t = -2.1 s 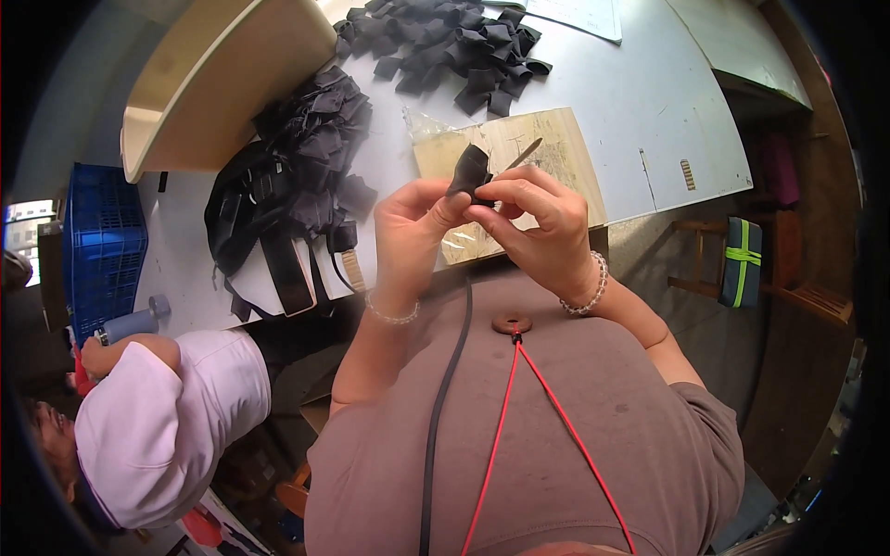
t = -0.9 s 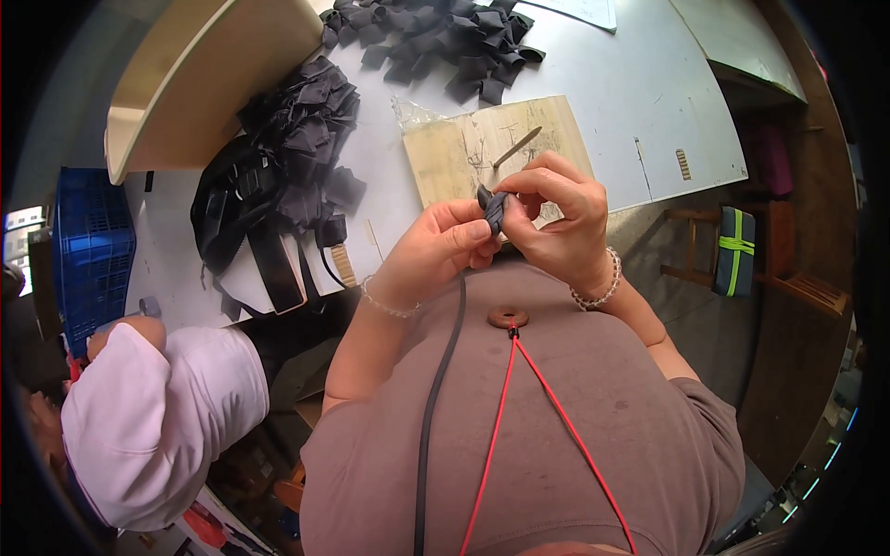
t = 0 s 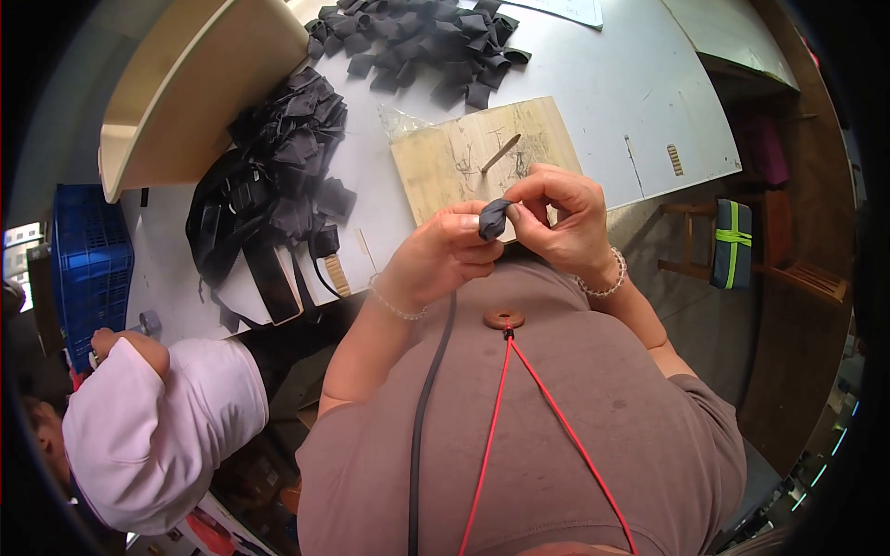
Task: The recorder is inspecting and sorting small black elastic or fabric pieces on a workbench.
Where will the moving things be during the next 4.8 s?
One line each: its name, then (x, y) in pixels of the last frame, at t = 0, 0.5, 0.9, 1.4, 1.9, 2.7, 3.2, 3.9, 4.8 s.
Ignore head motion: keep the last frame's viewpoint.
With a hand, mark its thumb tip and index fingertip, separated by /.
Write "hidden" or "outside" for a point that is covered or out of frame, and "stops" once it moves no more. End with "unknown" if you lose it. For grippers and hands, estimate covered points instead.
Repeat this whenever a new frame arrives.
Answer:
small black fabric piece: (494, 218) (498, 210) (517, 221) (524, 169) (537, 152) (516, 157) (522, 156) (524, 160) (515, 145)
left hand: (477, 216)/(501, 215) (481, 210)/(489, 208) (492, 216)/(503, 222) (472, 157)/(505, 178) (535, 167)/(539, 120) (486, 146)/(505, 142) (485, 143)/(496, 129) (519, 152)/(532, 143) (479, 115)/(514, 120)
right hand: (512, 206)/(510, 204) (514, 195)/(509, 169) (539, 200)/(518, 171) (558, 158)/(552, 133) (563, 139)/(557, 128) (540, 153)/(532, 143) (544, 155)/(532, 143) (540, 158)/(520, 142) (541, 155)/(533, 147)

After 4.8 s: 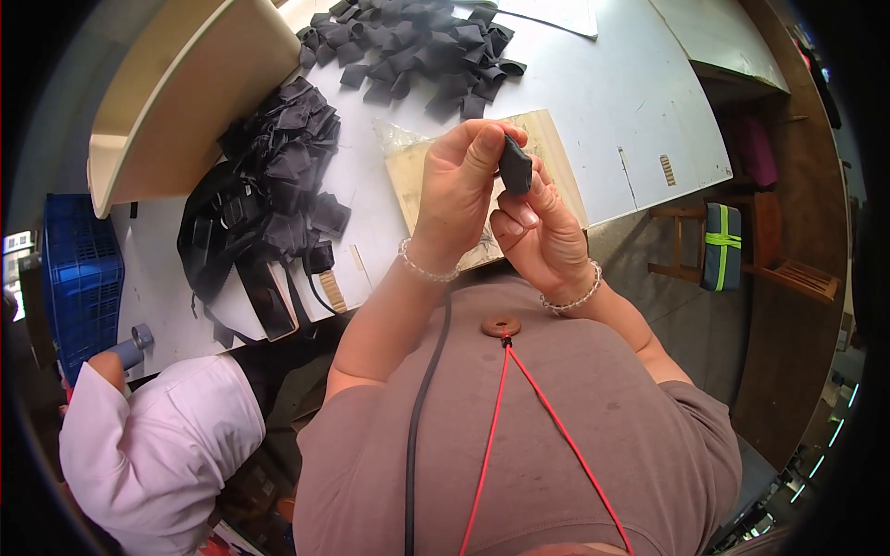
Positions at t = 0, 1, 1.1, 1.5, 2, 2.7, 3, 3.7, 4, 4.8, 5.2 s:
left hand: (479, 135)/(514, 141) (475, 159)/(502, 157) (472, 157)/(500, 156) (496, 172)/(492, 157) (480, 164)/(485, 149) (490, 188)/(471, 162) (493, 181)/(479, 176) (473, 166)/(485, 163) (469, 191)/(484, 192) (483, 177)/(470, 167) (481, 198)/(476, 196)
right hand: (540, 175)/(532, 167) (532, 167)/(529, 157) (530, 166)/(528, 157) (534, 170)/(534, 143) (518, 174)/(523, 165) (485, 162)/(493, 159) (484, 158)/(492, 156) (483, 161)/(489, 153) (480, 158)/(488, 148) (479, 153)/(480, 150) (476, 159)/(475, 161)

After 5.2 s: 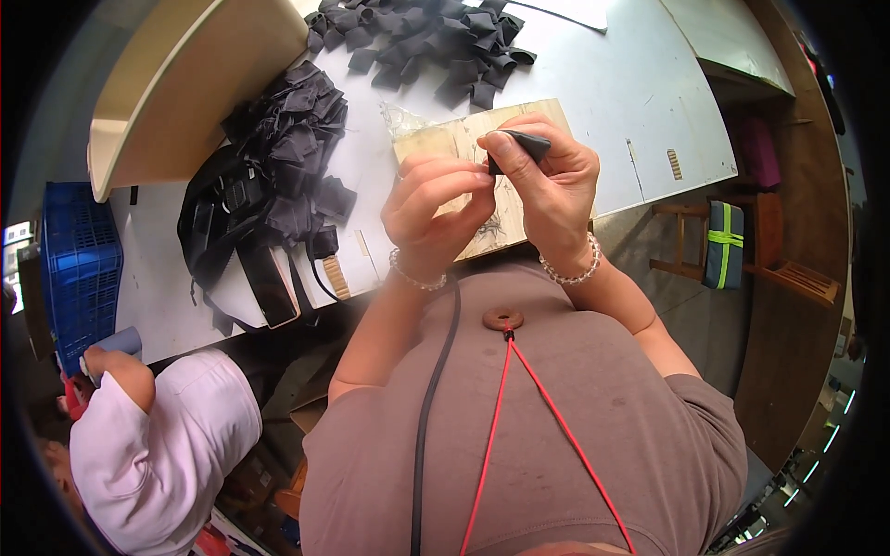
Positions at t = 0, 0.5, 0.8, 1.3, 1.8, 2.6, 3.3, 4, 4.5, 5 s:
small black fabric piece: (521, 147) (521, 147) (519, 143) (521, 143) (526, 151) (512, 154) (533, 158) (530, 162) (538, 160) (510, 149)
left hand: (494, 182)/(491, 179) (471, 162)/(489, 167) (468, 160)/(487, 158) (465, 155)/(489, 162) (489, 153)/(492, 126) (508, 161)/(511, 138) (516, 156)/(520, 135) (502, 152)/(508, 138) (531, 151)/(524, 126) (485, 141)/(496, 127)
right hand: (491, 141)/(490, 144) (487, 142)/(485, 142) (494, 136)/(489, 135) (494, 137)/(487, 132) (495, 159)/(500, 131) (535, 161)/(544, 150) (551, 164)/(561, 149) (555, 169)/(553, 156) (565, 169)/(567, 155) (521, 162)/(536, 139)

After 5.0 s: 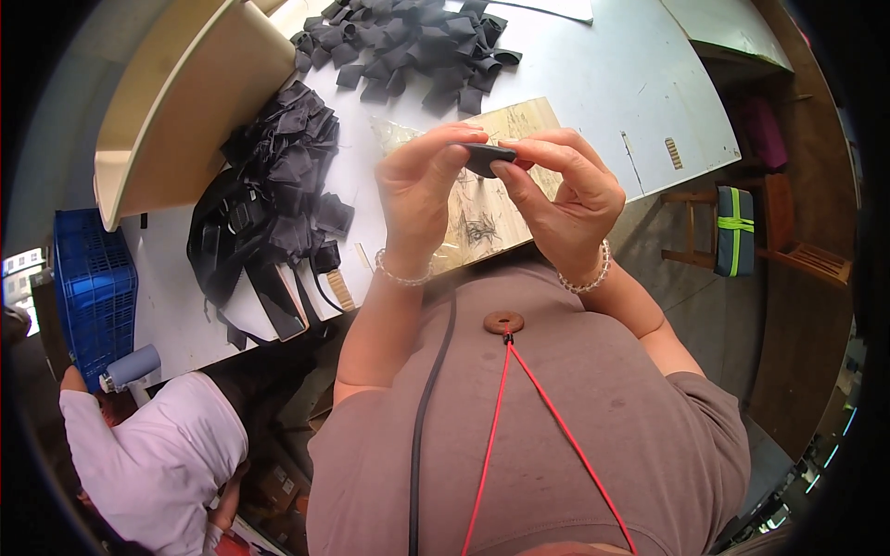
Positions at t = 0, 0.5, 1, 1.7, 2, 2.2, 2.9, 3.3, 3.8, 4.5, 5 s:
small black fabric piece: (485, 157) (487, 156) (498, 161) (545, 78) (465, 5) hidden hidden hidden hidden hidden hidden
small black fabric piece: (332, 215) (332, 215) (332, 215) (332, 215) (332, 215) (332, 215) (332, 215) (325, 217) (400, 224) (452, 200) (474, 227)
left hand: (461, 152)/(471, 136) (477, 155)/(492, 136) (497, 167)/(497, 143) (468, 161)/(463, 138) (331, 174)/(325, 166) (333, 217)/(320, 201) (340, 226)/(338, 223) (342, 228)/(343, 221) (412, 213)/(401, 183) (447, 213)/(438, 195) (463, 229)/(467, 216)
right hand: (498, 169)/(509, 145) (499, 168)/(507, 150) (512, 165)/(516, 154) (559, 62)/(552, 52) outside/(478, 5) (501, 14)/(505, 8) (597, 112)/(583, 89) (604, 180)/(594, 167) (441, 252)/(458, 224) (471, 213)/(465, 206) (495, 217)/(495, 213)

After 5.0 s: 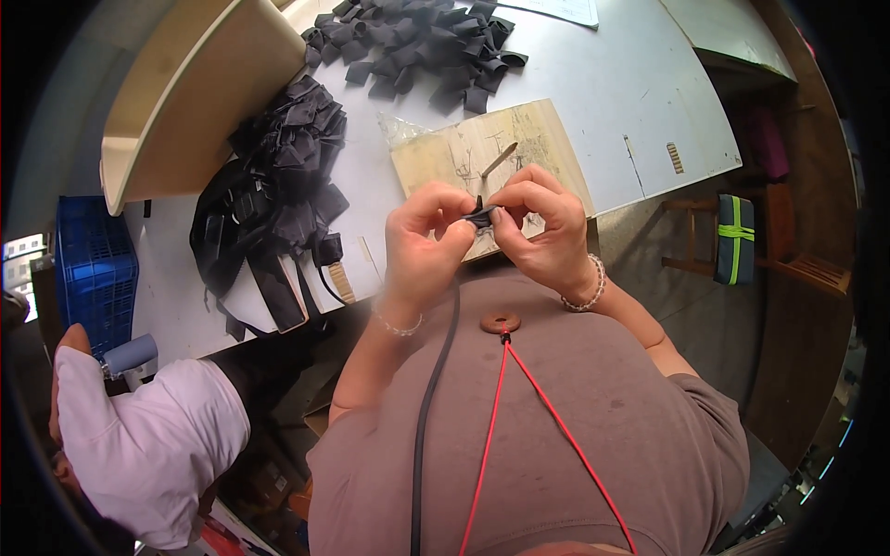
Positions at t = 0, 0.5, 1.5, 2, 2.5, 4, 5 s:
small black fabric piece: (478, 215) (505, 208) (535, 153) (523, 146) (522, 151) (514, 143) (514, 142)
left hand: (467, 222)/(471, 209) (486, 211)/(502, 213) (511, 160)/(502, 111) (502, 146)/(519, 142) (508, 148)/(525, 143) (475, 149)/(510, 138) (498, 162)/(503, 139)
right hand: (499, 211)/(498, 207) (530, 190)/(520, 211) (557, 148)/(546, 163) (545, 153)/(528, 165) (541, 157)/(523, 171) (541, 153)/(519, 165) (543, 148)/(526, 149)

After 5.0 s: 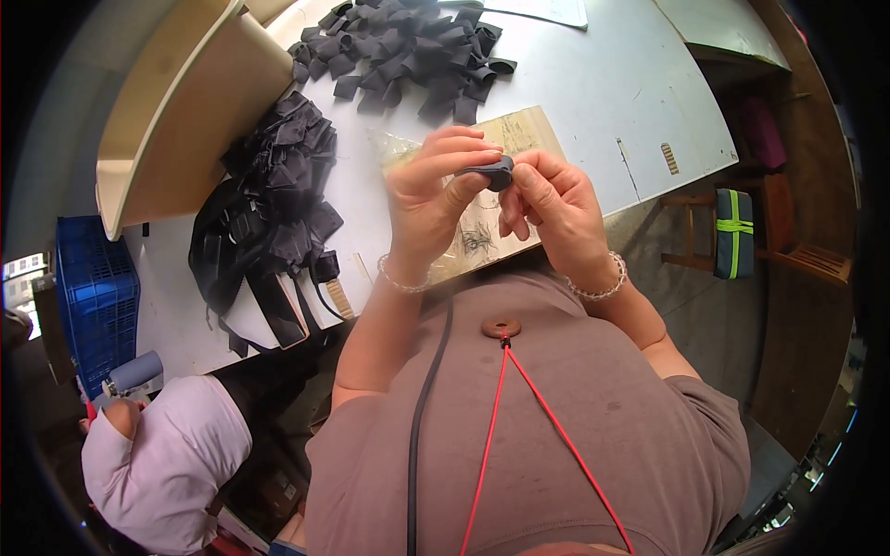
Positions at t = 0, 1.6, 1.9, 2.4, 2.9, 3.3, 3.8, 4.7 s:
small black fabric piece: (495, 172) (502, 179) (511, 184) (487, 166) (471, 166) (474, 173) (490, 181) (487, 176)
left hand: (485, 182)/(490, 157) (497, 178)/(494, 155) (514, 184)/(510, 160) (474, 161)/(477, 148) (471, 169)/(478, 155) (479, 178)/(477, 158) (481, 184)/(491, 163) (484, 182)/(483, 164)
right hand: (531, 165)/(514, 166) (510, 180)/(519, 170) (514, 187)/(522, 178) (493, 183)/(509, 163) (490, 172)/(495, 156) (488, 176)/(497, 162) (492, 179)/(511, 173) (494, 185)/(503, 159)

